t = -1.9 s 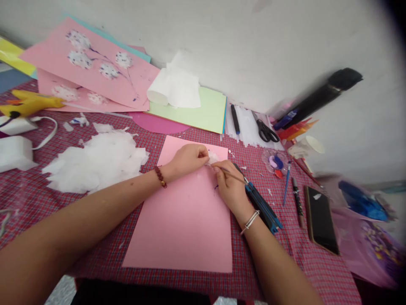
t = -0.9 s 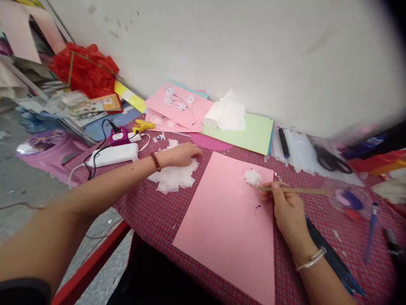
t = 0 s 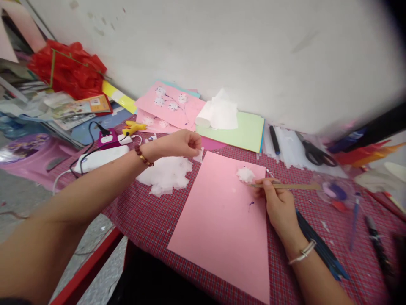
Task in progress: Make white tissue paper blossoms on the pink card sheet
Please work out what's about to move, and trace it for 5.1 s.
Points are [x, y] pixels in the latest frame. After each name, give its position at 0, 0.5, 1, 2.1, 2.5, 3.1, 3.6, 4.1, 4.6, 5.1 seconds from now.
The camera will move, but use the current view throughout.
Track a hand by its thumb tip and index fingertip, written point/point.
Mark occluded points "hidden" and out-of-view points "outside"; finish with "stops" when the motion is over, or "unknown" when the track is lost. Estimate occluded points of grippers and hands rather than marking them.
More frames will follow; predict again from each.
flat wooden stick: [284, 186] [249, 188] [282, 183] [275, 189] [266, 190] [282, 190] [265, 193] [278, 186] [290, 186] [278, 188]
small white tissue square: [199, 156] [230, 184] [234, 169] [244, 174] [244, 174] hidden hidden hidden hidden hidden
small white tissue square: [199, 156] [229, 192] [222, 212] [222, 212] [222, 212] [224, 211] [225, 201] [241, 173] [244, 182] [249, 175]
small white tissue square: [199, 156] [229, 192] [224, 211] stops
small white tissue square: [199, 156] [203, 190] stops
left hand: [195, 156]/[195, 156] [222, 181]/[231, 181] [232, 167]/[231, 169] [233, 173]/[244, 172] [234, 173]/[243, 172] [224, 203]/[228, 203] [220, 195]/[216, 200] [234, 169]/[229, 176] [242, 178]/[236, 185] [244, 177]/[242, 182]
right hand: [263, 180]/[255, 184] [234, 196]/[233, 200] [266, 181]/[255, 184] [263, 184]/[257, 184] [253, 185]/[247, 184] [266, 183]/[259, 185] [249, 191]/[246, 200] [264, 181]/[258, 188] [272, 180]/[265, 184] [262, 182]/[256, 185]

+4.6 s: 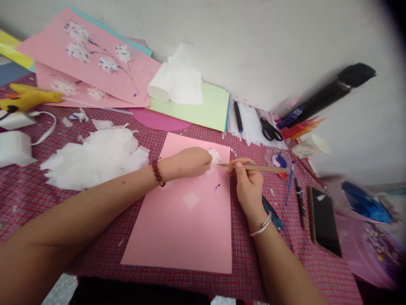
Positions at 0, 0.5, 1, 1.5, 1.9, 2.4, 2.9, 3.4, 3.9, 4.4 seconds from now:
flat wooden stick: [252, 167] [241, 170] [228, 174] [248, 168] [236, 170] [239, 169] [240, 172] [242, 172] [227, 176] [214, 175]
small white tissue square: [211, 165] [215, 158] hidden hidden hidden hidden hidden hidden hidden hidden
small white tissue square: [191, 200] [191, 200] [191, 200] [193, 199] [198, 172] [212, 156] [211, 155] [214, 155] hidden hidden
left hand: [208, 163]/[202, 171] [210, 161]/[208, 166] [198, 158]/[198, 161] [188, 195]/[195, 193] [190, 178]/[191, 177] [200, 156]/[204, 162] [202, 155]/[210, 150] [203, 156]/[216, 147] [205, 156]/[214, 147] [196, 153]/[206, 147]
right hand: [236, 162]/[230, 167] [228, 165]/[221, 169] [221, 170]/[214, 169] [234, 163]/[227, 168] [223, 167]/[219, 166] [227, 163]/[222, 162] [230, 166]/[224, 167] [229, 166]/[223, 167] [218, 173]/[211, 169] [214, 176]/[205, 174]

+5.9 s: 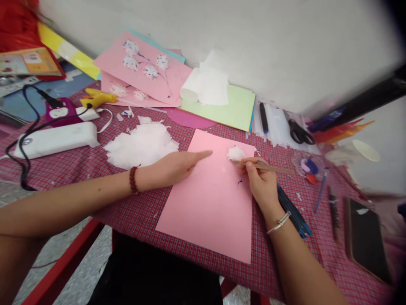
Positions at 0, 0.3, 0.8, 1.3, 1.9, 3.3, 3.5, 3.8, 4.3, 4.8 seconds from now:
flat wooden stick: [265, 167] [266, 167] [264, 166] [264, 165] [265, 164] [237, 177] [261, 168] [278, 167] [272, 166] [271, 166]
small white tissue square: hidden hidden hidden [211, 160] [230, 155] hidden hidden hidden hidden hidden
left hand: [190, 165]/[209, 152] [187, 170]/[206, 152] [191, 169]/[214, 161] [207, 161]/[228, 146] [225, 156]/[236, 146] [225, 149]/[233, 144] [226, 147]/[231, 140] [205, 97]/[203, 99] unknown
right hand: [249, 162]/[244, 164] [248, 162]/[243, 163] [248, 162]/[243, 163] [250, 160]/[244, 162] [253, 159]/[246, 161] [236, 174]/[228, 170] [251, 165]/[245, 165] [260, 161]/[256, 161] [255, 161]/[249, 163] [254, 160]/[249, 162]

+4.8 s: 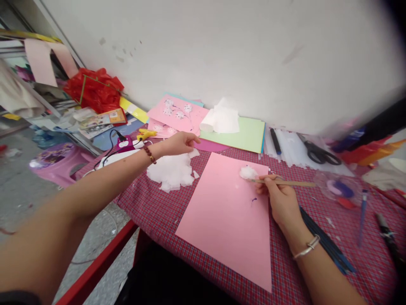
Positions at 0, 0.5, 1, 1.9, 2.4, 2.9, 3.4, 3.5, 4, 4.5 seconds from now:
flat wooden stick: [283, 182] [285, 182] [285, 182] [285, 181] [281, 180] [283, 183] [273, 187] [270, 189] [262, 189] [287, 184]
small white tissue square: [193, 152] [211, 196] [224, 185] [248, 165] [244, 171] [250, 176] hidden hidden hidden hidden
small white tissue square: [193, 152] [215, 190] [215, 190] [215, 190] [215, 190] [215, 190] [215, 190] [215, 190] [215, 190] [219, 190]
left hand: [192, 151]/[199, 145] [210, 176]/[217, 176] [210, 206]/[215, 201] [245, 163]/[250, 153] [240, 171]/[250, 164] [244, 175]/[257, 170] [245, 171]/[251, 166] [245, 168]/[248, 164] [223, 174]/[231, 171] [212, 186]/[231, 179]
right hand: [265, 177]/[261, 180] [265, 176]/[261, 179] [265, 177]/[261, 179] [269, 176]/[265, 181] [266, 175]/[262, 179] [269, 178]/[263, 182] [259, 182]/[255, 182] [258, 184]/[253, 182] [255, 185]/[250, 184] [268, 178]/[263, 182]

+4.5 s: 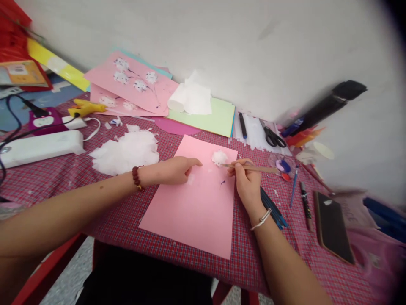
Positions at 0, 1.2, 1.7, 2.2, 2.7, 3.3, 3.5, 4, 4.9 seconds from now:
flat wooden stick: [252, 167] [245, 165] [252, 166] [239, 168] [236, 171] [217, 181] [250, 168] [248, 166] [262, 167]
small white tissue square: [191, 177] [216, 154] [220, 158] [221, 158] hidden hidden hidden hidden hidden
left hand: [183, 174]/[202, 165] [211, 156]/[219, 149] [213, 159]/[223, 154] [213, 159]/[223, 154] [204, 155]/[215, 146] [203, 157]/[213, 154] [203, 158]/[213, 153] [215, 166]/[226, 151] [204, 154]/[211, 146]
right hand: [237, 162]/[232, 167] [233, 160]/[228, 163] [239, 160]/[234, 163] [230, 164]/[225, 166] [226, 168]/[221, 167] [218, 176]/[213, 176] [236, 165]/[232, 166] [237, 161]/[232, 166] [249, 163]/[243, 165]

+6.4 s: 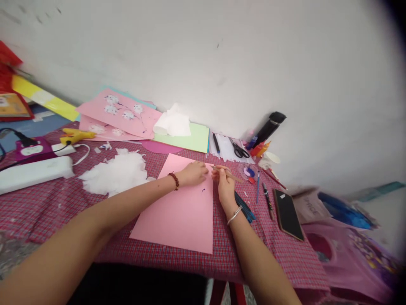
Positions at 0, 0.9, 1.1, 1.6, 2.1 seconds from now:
flat wooden stick: [230, 175] [231, 171] [230, 171] [225, 173] [220, 170]
left hand: [204, 176]/[207, 176] [204, 172]/[201, 174] [207, 180]/[208, 168] [186, 166]/[188, 162] [170, 192]/[169, 194]
right hand: [223, 168]/[217, 168] [224, 166]/[218, 166] [223, 166]/[218, 166] [218, 169]/[214, 172] [214, 167]/[211, 169]

